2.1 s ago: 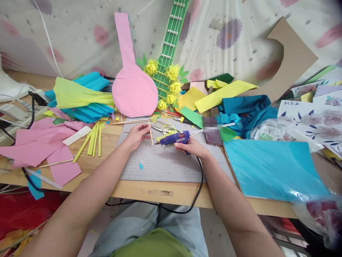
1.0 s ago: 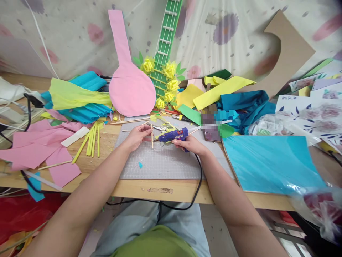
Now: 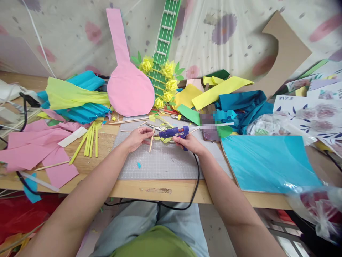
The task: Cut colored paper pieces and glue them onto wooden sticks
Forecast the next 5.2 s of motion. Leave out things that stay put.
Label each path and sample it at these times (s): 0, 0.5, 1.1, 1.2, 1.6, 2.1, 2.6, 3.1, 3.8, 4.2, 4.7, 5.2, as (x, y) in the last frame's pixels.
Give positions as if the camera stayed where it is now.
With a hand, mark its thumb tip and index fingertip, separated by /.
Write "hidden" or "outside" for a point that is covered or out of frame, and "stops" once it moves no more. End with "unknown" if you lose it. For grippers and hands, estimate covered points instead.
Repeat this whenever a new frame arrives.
blue hot glue gun: (175, 132) (176, 131) (177, 130) (177, 129) (181, 126) (187, 120) stops
short wooden stick: (152, 140) (152, 140) (151, 142) (151, 142) (152, 142) (144, 128) (149, 130) (152, 131) (159, 132) (173, 124) (179, 120) (179, 118)
left hand: (155, 133)/(155, 132) (155, 134)/(156, 133) (156, 135)/(156, 135) (156, 135)/(156, 135) (156, 136)/(156, 135) (144, 122)/(143, 122) (147, 122)/(145, 122) (151, 124)/(150, 123) (156, 125)/(156, 124) (151, 120)/(151, 121) (162, 120)/(160, 125) (164, 118)/(162, 121)
right hand: (172, 138)/(176, 141) (173, 136)/(178, 140) (174, 135)/(180, 141) (174, 134)/(180, 140) (178, 129)/(182, 136) (182, 124)/(188, 126) (170, 130)/(173, 132) (152, 131)/(152, 134) (159, 131)/(160, 134) (173, 124)/(174, 128) (179, 120)/(180, 124) (179, 119)/(179, 123)

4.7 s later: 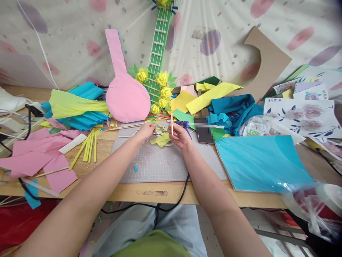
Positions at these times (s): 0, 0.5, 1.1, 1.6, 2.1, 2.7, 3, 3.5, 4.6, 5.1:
short wooden stick: (172, 124) (173, 123) (173, 123) (156, 133) (155, 134) (154, 135) (154, 135) (153, 136) (156, 139) (157, 135)
yellow crepe paper piece: (161, 140) (162, 138) (162, 129) (153, 138) (155, 141) (155, 141) (155, 141) (156, 142) stops
left hand: (158, 125)/(155, 130) (160, 123)/(158, 126) (162, 124)/(160, 124) (153, 140)/(154, 130) (154, 141)/(156, 133) (156, 139)/(158, 135) (157, 140)/(158, 136) (156, 143)/(156, 133) (158, 147)/(157, 133) (155, 136)/(157, 135)
right hand: (172, 124)/(173, 128) (172, 123)/(173, 127) (173, 123)/(173, 127) (156, 133)/(158, 136) (154, 135)/(157, 137) (154, 135)/(156, 138) (154, 135)/(156, 138) (154, 135)/(156, 138) (159, 129)/(162, 126) (161, 125)/(166, 123)

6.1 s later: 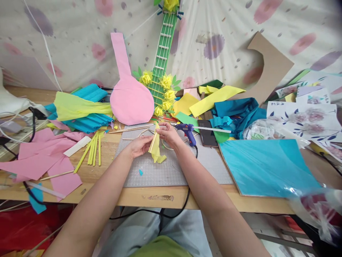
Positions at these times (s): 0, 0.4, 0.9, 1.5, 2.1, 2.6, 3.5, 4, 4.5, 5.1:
short wooden stick: (153, 141) (155, 141) (149, 133) (150, 132) (149, 132) (147, 132) stops
yellow crepe paper piece: (156, 148) (157, 148) (152, 139) (153, 136) (152, 136) (151, 136) stops
left hand: (154, 137)/(156, 138) (157, 137)/(158, 138) (148, 129)/(145, 128) (151, 132)/(148, 130) (149, 132)/(146, 130) (148, 131)/(144, 129) (143, 129)/(143, 128) (137, 125)/(138, 126) (145, 130)/(148, 129) (146, 130)/(148, 130)
right hand: (156, 130)/(160, 125) (156, 128)/(161, 125) (147, 142)/(153, 129) (151, 137)/(157, 131) (152, 137)/(154, 133) (153, 137)/(153, 131) (152, 139)/(153, 135) stops

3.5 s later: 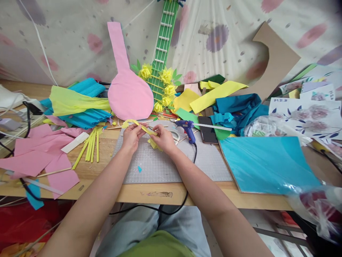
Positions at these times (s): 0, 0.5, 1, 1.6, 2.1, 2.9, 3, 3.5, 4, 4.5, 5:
left hand: (142, 125)/(142, 124) (136, 121)/(138, 122) (145, 127)/(147, 125) (146, 126)/(147, 127) (146, 125)/(145, 128) (146, 124)/(141, 130) (145, 124)/(141, 129) (145, 124)/(144, 126) (142, 125)/(142, 127) (146, 126)/(145, 129) (145, 126)/(146, 128)

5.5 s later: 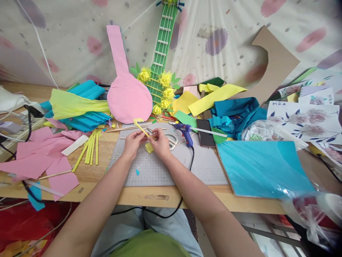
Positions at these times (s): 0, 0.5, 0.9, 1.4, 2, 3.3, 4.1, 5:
short wooden stick: (144, 131) (135, 129) (125, 126) (123, 127) (124, 128) (131, 130) (134, 129) (134, 129)
yellow crepe paper piece: (146, 135) (141, 134) (136, 133) (133, 130) (131, 126) (135, 126) (135, 127) (134, 129)
white-handled scissors: (170, 138) (170, 138) (160, 137) (160, 133) (144, 141) (147, 139) (150, 137) (151, 137)
left hand: (146, 133)/(146, 132) (137, 128)/(136, 129) (129, 126)/(127, 127) (125, 126)/(124, 127) (125, 128)/(125, 125) (135, 132)/(134, 130) (134, 131)/(134, 127) (137, 131)/(138, 128)
right hand: (149, 137)/(151, 133) (150, 137)/(152, 131) (163, 140)/(164, 136) (161, 135)/(163, 134) (141, 149)/(150, 144) (143, 145)/(153, 143) (147, 140)/(156, 141) (147, 142)/(156, 139)

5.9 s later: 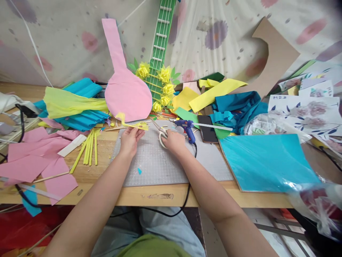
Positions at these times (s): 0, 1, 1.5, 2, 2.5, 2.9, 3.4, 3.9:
short wooden stick: (133, 126) (146, 132) (154, 138) stops
yellow crepe paper piece: (134, 125) (145, 130) (154, 137) (155, 135) stops
left hand: (138, 127)/(138, 126) (151, 132)/(147, 132) (155, 142)/(155, 140) stops
right hand: (160, 136)/(166, 136) (153, 139)/(152, 133) (157, 131)/(162, 121) (163, 126)/(169, 120) (159, 132)/(164, 120) (161, 131)/(167, 120) (161, 133)/(163, 123) (156, 135)/(161, 124)

